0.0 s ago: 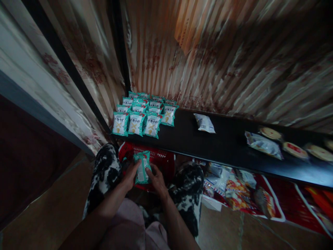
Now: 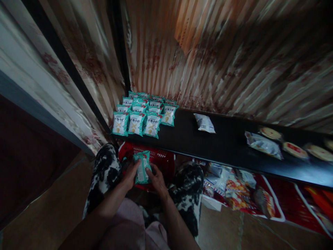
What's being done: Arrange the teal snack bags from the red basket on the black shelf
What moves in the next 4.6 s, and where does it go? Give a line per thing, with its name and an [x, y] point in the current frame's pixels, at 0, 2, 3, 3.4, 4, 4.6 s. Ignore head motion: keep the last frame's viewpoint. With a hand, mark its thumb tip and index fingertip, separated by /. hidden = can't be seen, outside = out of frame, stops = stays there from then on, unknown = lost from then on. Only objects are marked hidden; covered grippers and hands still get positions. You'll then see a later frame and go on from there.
teal snack bag: [142, 167] [139, 168] [148, 164] [150, 162] [154, 160] [158, 154]
right hand: [147, 168]/[147, 164] [147, 169]/[147, 165] [149, 170]/[151, 162] [152, 168]/[153, 160] [155, 168]/[155, 161] [159, 163]/[158, 158]

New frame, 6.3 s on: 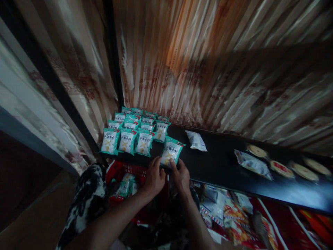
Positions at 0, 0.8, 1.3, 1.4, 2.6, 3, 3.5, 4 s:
teal snack bag: [171, 152] [167, 143] [164, 141] [163, 141] stops
left hand: [161, 170]/[162, 158] [160, 163]/[160, 152] [160, 162]/[159, 151] [160, 163]/[159, 151] [160, 163]/[161, 147] [160, 162]/[160, 147] [159, 163]/[161, 148] [158, 176]/[164, 163]
right hand: [173, 159]/[172, 157] [168, 148]/[169, 147] [165, 145]/[165, 144] [165, 145]/[165, 144] [163, 144]/[167, 139] [163, 144]/[166, 140] [163, 145]/[167, 141] [168, 153]/[172, 149]

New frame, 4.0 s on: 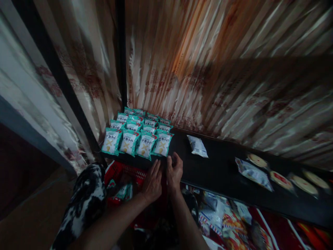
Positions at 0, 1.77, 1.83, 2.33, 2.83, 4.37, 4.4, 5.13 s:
teal snack bag: hidden [141, 200] [141, 198] [143, 192] [140, 196] [128, 196] [128, 196] [128, 199]
left hand: [159, 180]/[165, 167] [138, 208]/[142, 200] [137, 208]/[142, 199] [139, 205]/[142, 186] [139, 211]/[141, 188] [123, 181]/[126, 183] stops
right hand: [171, 157]/[173, 153] [146, 192]/[144, 192] [147, 191]/[145, 190] [151, 184]/[149, 184] [150, 185]/[147, 186] unknown

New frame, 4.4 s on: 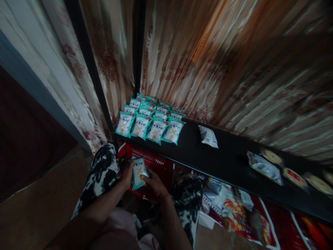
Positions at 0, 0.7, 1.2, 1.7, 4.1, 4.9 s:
left hand: [134, 160]/[136, 163] [134, 162]/[135, 164] [133, 162]/[134, 164] [135, 165]/[134, 166] [136, 165]/[138, 164] [138, 168]/[139, 166]

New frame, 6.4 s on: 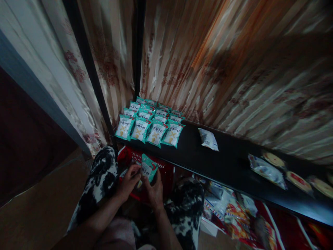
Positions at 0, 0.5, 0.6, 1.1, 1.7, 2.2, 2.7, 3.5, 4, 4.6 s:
teal snack bag: [148, 169] [151, 168] [152, 167] [155, 164] [162, 159] [171, 153] [177, 146] [176, 141] stops
left hand: [141, 174]/[141, 168] [146, 175]/[142, 167] [146, 174]/[142, 167] [149, 170]/[146, 164] [156, 165]/[153, 157] [162, 159]/[161, 152] [164, 163]/[167, 151] [166, 159]/[170, 148] [164, 158]/[168, 147] [164, 157]/[168, 145]

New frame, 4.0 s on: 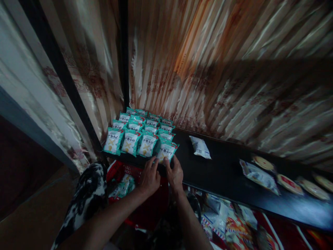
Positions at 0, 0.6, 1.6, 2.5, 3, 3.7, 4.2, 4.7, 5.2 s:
left hand: [156, 172]/[159, 159] [155, 171]/[159, 158] [163, 163]/[167, 150] stops
right hand: [167, 159]/[171, 154] [166, 158]/[170, 153] [176, 150]/[177, 147] [169, 145]/[169, 141] [170, 143]/[169, 140] [175, 136]/[174, 133] [171, 128]/[170, 128] stops

